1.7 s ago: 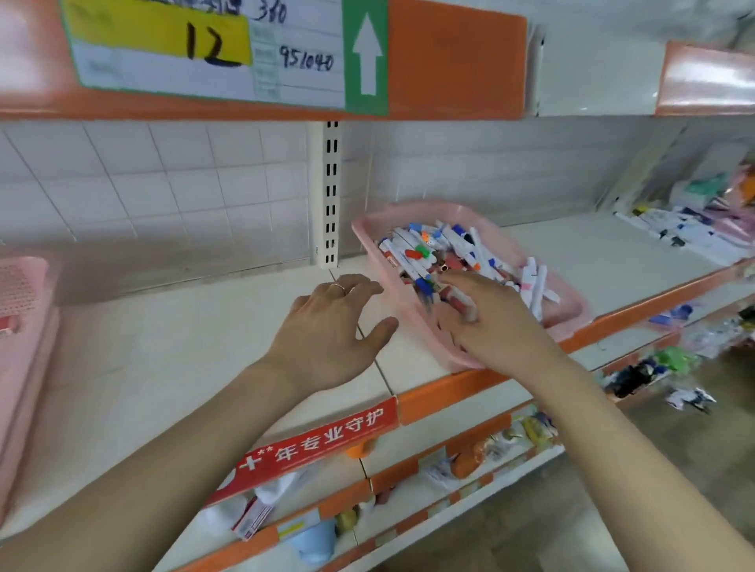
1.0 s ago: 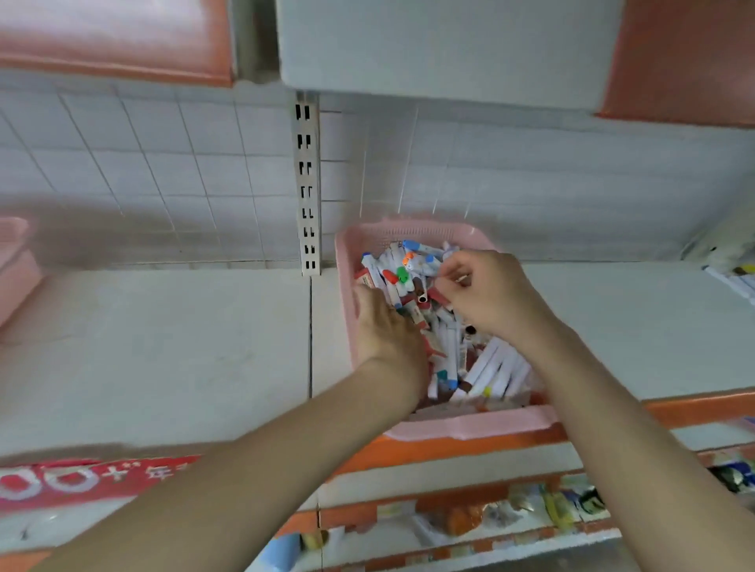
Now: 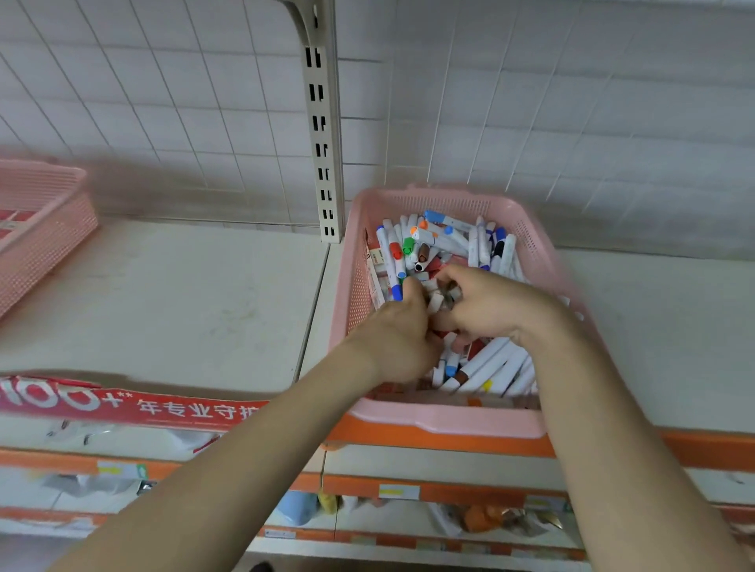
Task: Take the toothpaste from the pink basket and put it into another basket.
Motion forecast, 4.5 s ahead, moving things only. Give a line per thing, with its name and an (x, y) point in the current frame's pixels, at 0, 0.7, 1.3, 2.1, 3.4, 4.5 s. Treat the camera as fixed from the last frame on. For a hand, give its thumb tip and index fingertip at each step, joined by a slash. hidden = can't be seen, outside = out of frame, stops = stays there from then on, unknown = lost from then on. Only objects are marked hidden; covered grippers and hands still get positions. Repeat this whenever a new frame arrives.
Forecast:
red and white eraser: (448, 295) (454, 296) (452, 273) (450, 282) outside outside
red and white eraser: hidden hidden (441, 238) (428, 226) outside outside
white marker with light blue band: hidden hidden hidden (399, 206) outside outside
white marker with peach band: hidden (430, 279) (413, 260) (377, 244) outside outside
white marker with thin red ring: hidden (386, 359) (383, 358) (378, 356) outside outside
left hand: (436, 334)/(426, 306) (431, 298)/(431, 276) (422, 278)/(417, 286) (422, 234)/(427, 262) outside outside
right hand: (425, 323)/(429, 293) (442, 287)/(433, 269) (447, 267)/(441, 243) (427, 249)/(411, 239) outside outside

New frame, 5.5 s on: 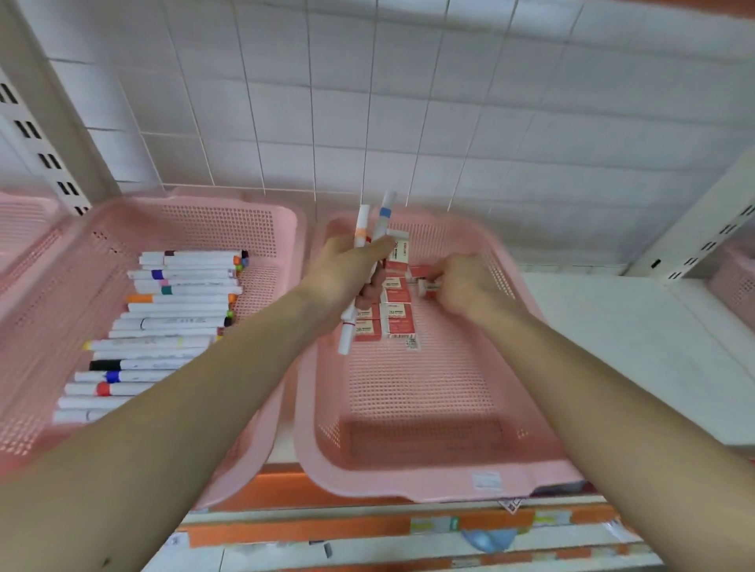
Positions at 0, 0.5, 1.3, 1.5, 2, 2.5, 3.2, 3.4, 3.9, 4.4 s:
red and white eraser: (399, 249) (399, 253) (429, 301) (428, 300) stops
white marker with light blue band: (382, 224) (385, 225) (391, 229) (390, 228) (392, 231) (403, 252) (316, 281) (276, 292) (129, 287) (165, 307)
white marker with peach band: (361, 235) (365, 237) (366, 240) (366, 240) (368, 241) (388, 230) (190, 271) (116, 297) outside outside
white marker with thin red ring: (348, 324) (350, 328) (350, 329) (350, 329) (349, 330) (352, 329) (210, 324) (144, 352) (15, 333) (34, 300)
left hand: (389, 245)/(380, 256) (392, 249)/(386, 265) (395, 247)/(393, 257) (393, 249)/(392, 257) (391, 255)/(393, 258) (404, 253)/(402, 282) (214, 247)/(208, 270) (148, 268)/(142, 298) (4, 252)/(2, 275) (3, 236)/(1, 263)
right hand: (433, 283)/(427, 283) (422, 259)/(418, 262) (434, 295)/(429, 291) (430, 296)/(441, 295) (436, 296)/(435, 294) (409, 235)/(394, 252) (324, 266)/(307, 280) (287, 289)/(267, 291) (139, 292)/(134, 270) (176, 311)/(173, 301)

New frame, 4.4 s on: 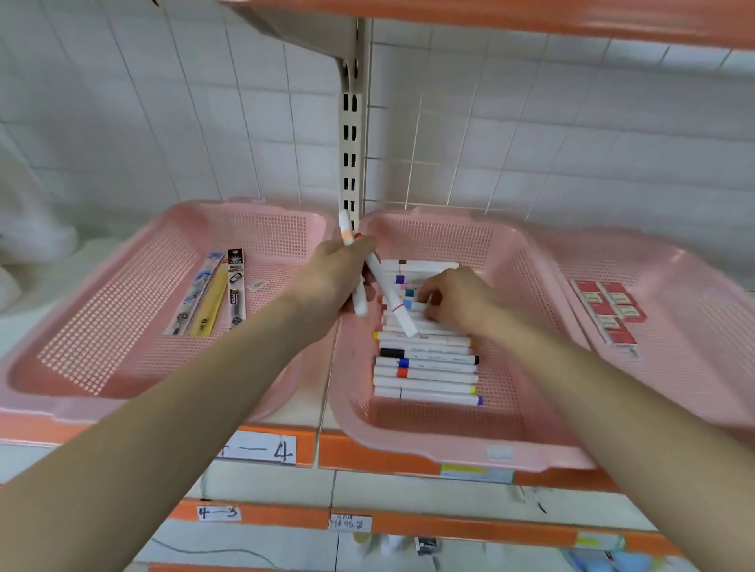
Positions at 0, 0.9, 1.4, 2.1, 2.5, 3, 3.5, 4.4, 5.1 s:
white marker with peach band: (353, 263) (366, 282) (371, 285) (440, 325) (437, 328) hidden hidden hidden hidden
white marker with thin red ring: (390, 294) (430, 292) (423, 290) hidden hidden (424, 291) hidden hidden hidden
white marker with purple tip: (428, 396) (428, 396) (428, 396) (428, 396) (428, 396) (442, 404) (435, 432) (435, 432) hidden
left hand: (373, 243)/(375, 263) (374, 235)/(384, 269) (360, 259)/(366, 276) (423, 327)/(421, 324) (411, 334)/(414, 332) (429, 395)/(424, 324) (441, 332)/(413, 278) (454, 292)/(437, 267) outside
right hand: (429, 311)/(420, 303) (449, 282)/(430, 267) (431, 286)/(428, 283) (485, 284)/(468, 285) (465, 321)/(450, 330) (444, 301)/(458, 303) (445, 293)/(442, 281) (481, 264)/(473, 259) outside

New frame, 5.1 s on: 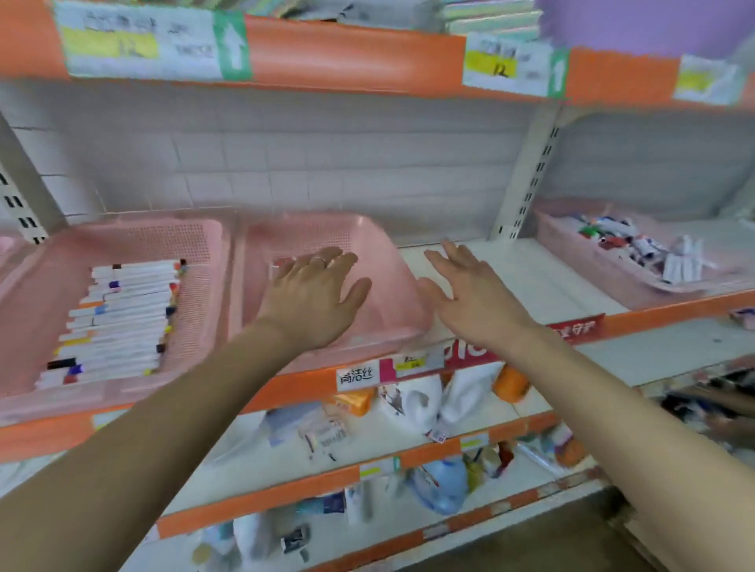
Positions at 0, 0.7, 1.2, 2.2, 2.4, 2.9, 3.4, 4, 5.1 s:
left hand: (365, 280)/(351, 266) (597, 290)/(569, 269) (595, 243)/(576, 230) (608, 227)/(581, 231) (600, 230)/(574, 223) (606, 230)/(584, 224) (605, 223)/(594, 219) (625, 212)/(622, 218) (609, 215)/(618, 225)
right hand: (422, 279)/(425, 251) (649, 293)/(652, 271) (631, 232)/(629, 220) (635, 256)/(640, 255) (620, 249)/(625, 229) (624, 249)/(620, 248) (624, 246)/(646, 247) (671, 222)/(662, 226) (660, 226)/(654, 219)

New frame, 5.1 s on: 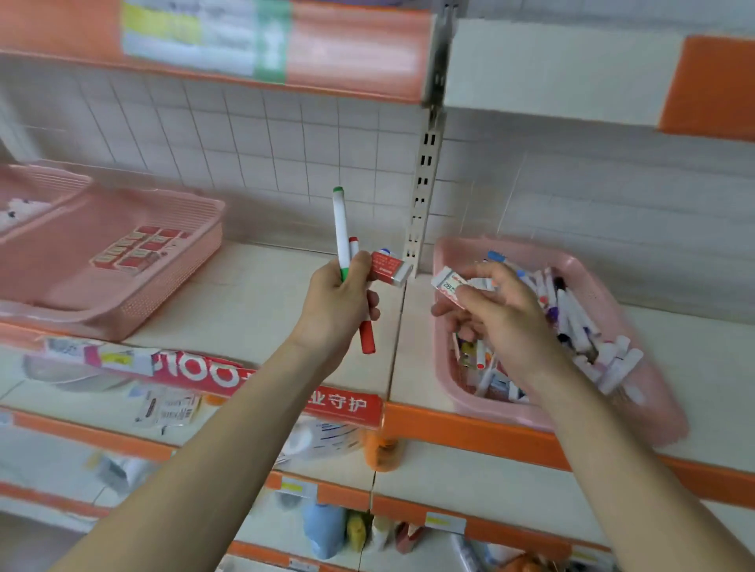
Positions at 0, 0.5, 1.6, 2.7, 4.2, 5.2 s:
red and white eraser: (453, 287) (118, 296) (54, 219) (161, 254) stops
red and white eraser: (390, 269) outside outside (31, 190) (99, 232) (113, 252)
white marker with green cap: (342, 236) outside outside (54, 172) (63, 178) (58, 178)
white marker with red cap: (362, 304) outside outside (53, 218) (53, 224) (48, 224)
white marker with dark blue cap: (382, 254) (7, 265) outside hidden (74, 202) (67, 201)
left hand: (362, 252)/(376, 270) outside outside (66, 186)/(67, 201) (62, 188)/(74, 215) (63, 190)/(61, 212)
right hand: (456, 290)/(454, 278) (113, 280)/(107, 287) (53, 222)/(44, 221) (151, 257)/(158, 251) (122, 250)/(123, 244) (140, 263)/(137, 262)

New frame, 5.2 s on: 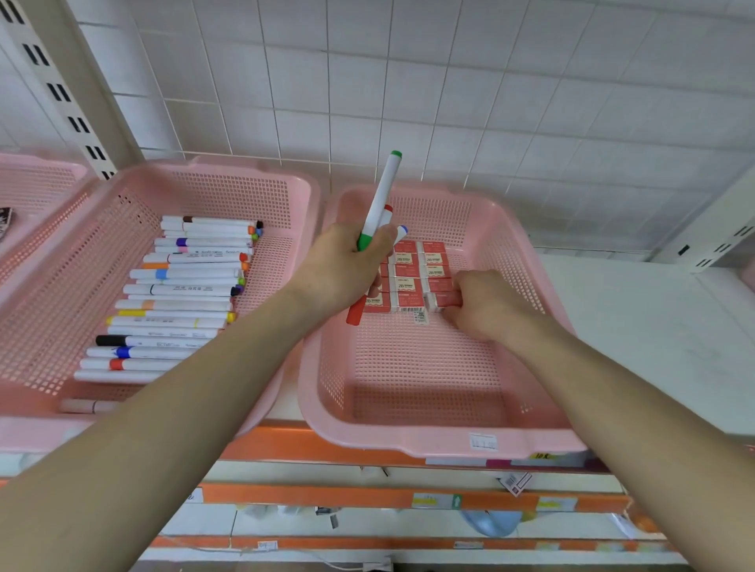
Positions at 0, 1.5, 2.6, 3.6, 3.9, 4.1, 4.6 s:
red and white eraser: (446, 300) hidden (372, 303) stops
white marker with green cap: (379, 202) (70, 181) outside outside outside (46, 223) (130, 300)
white marker with red cap: (369, 274) (105, 275) (46, 271) (123, 226) (166, 248) (175, 254) (184, 259)
white marker with dark blue cap: (396, 236) (294, 251) (193, 247) (86, 246) stops
left hand: (390, 220)/(385, 253) (108, 204)/(106, 242) (30, 226)/(32, 244) outside/(17, 195) outside/(2, 229) (4, 230)/(22, 250) (92, 280)/(132, 275)
right hand: (448, 304)/(448, 304) (320, 252)/(310, 241) (203, 249)/(214, 247) (139, 242)/(140, 226) (173, 253)/(191, 240) (189, 253)/(198, 241) (200, 245)/(195, 244)

